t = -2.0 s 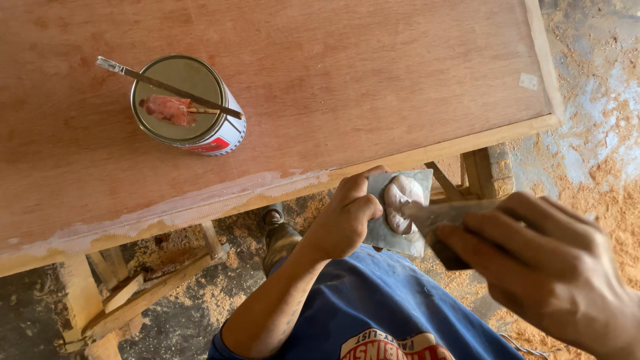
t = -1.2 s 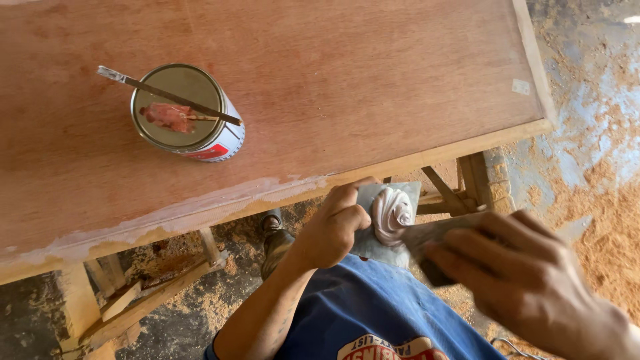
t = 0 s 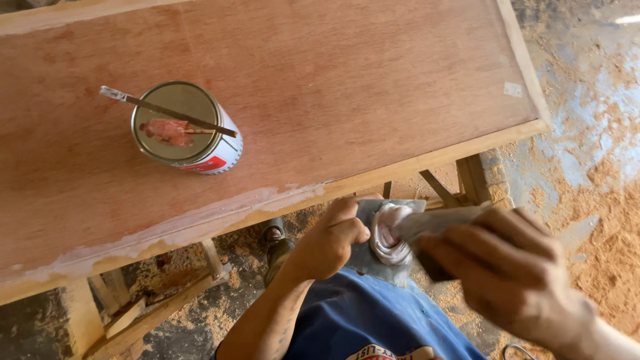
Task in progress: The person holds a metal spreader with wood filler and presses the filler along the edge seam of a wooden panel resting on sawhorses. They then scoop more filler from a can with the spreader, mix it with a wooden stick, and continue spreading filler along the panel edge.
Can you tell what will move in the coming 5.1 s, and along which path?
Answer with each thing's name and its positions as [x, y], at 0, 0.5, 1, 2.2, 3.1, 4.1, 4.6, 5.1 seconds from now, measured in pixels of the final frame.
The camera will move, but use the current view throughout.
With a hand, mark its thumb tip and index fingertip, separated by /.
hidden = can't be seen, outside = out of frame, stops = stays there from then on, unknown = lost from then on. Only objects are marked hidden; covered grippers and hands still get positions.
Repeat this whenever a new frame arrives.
left hand: [356, 231]/[371, 223] [360, 226]/[372, 220] [358, 232]/[368, 223] [337, 235]/[355, 208] [341, 231]/[357, 205] [346, 223]/[366, 195] [344, 226]/[363, 196] [344, 236]/[346, 233]
right hand: [437, 262]/[428, 248] [440, 264]/[429, 248] [435, 279]/[423, 261] [440, 268]/[434, 259] [445, 256]/[436, 243] [425, 253]/[419, 237] [418, 274]/[411, 253] [417, 281]/[408, 263]

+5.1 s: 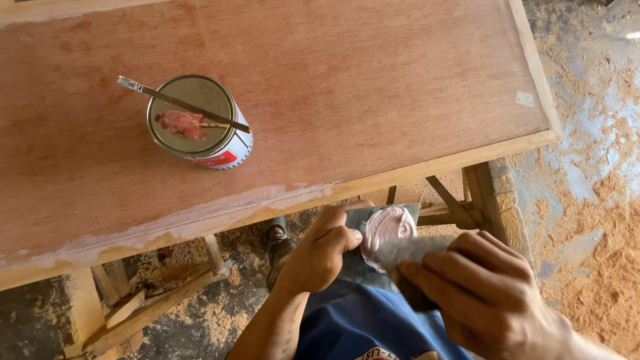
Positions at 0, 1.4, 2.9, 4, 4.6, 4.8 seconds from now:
left hand: [352, 237]/[354, 234] [333, 194]/[367, 181] [370, 215]/[397, 204] [305, 255]/[338, 237] [320, 247]/[349, 244] [321, 235]/[342, 246]
right hand: [428, 285]/[420, 266] [442, 308]/[438, 268] [461, 256]/[439, 235] [415, 264]/[423, 238] [409, 270]/[417, 245] [400, 278]/[407, 254]

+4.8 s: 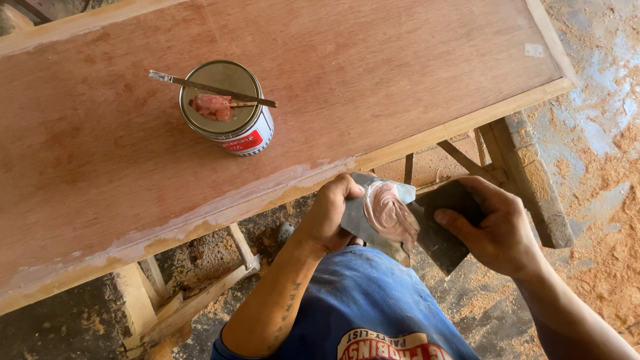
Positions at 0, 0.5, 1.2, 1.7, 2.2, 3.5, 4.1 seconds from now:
left hand: [357, 187]/[379, 195] [354, 196]/[359, 206] [348, 209]/[358, 206] [334, 208]/[346, 201] [330, 212]/[335, 221] [335, 214]/[336, 221] [324, 213]/[337, 199]
right hand: [441, 215]/[445, 193] [454, 218]/[449, 192] [424, 237]/[405, 229] [420, 255]/[401, 236] [406, 265]/[391, 243] [405, 247]/[394, 230] [392, 268]/[383, 247]

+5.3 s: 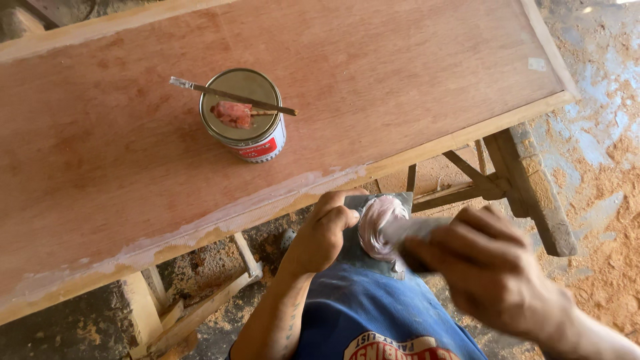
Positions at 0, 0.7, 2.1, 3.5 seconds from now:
left hand: [345, 216]/[359, 196] [346, 220]/[360, 206] [335, 209]/[347, 185] [342, 218]/[353, 197]
right hand: [432, 258]/[419, 244] [422, 265]/[408, 250] [426, 238]/[415, 229] [419, 262]/[407, 248]

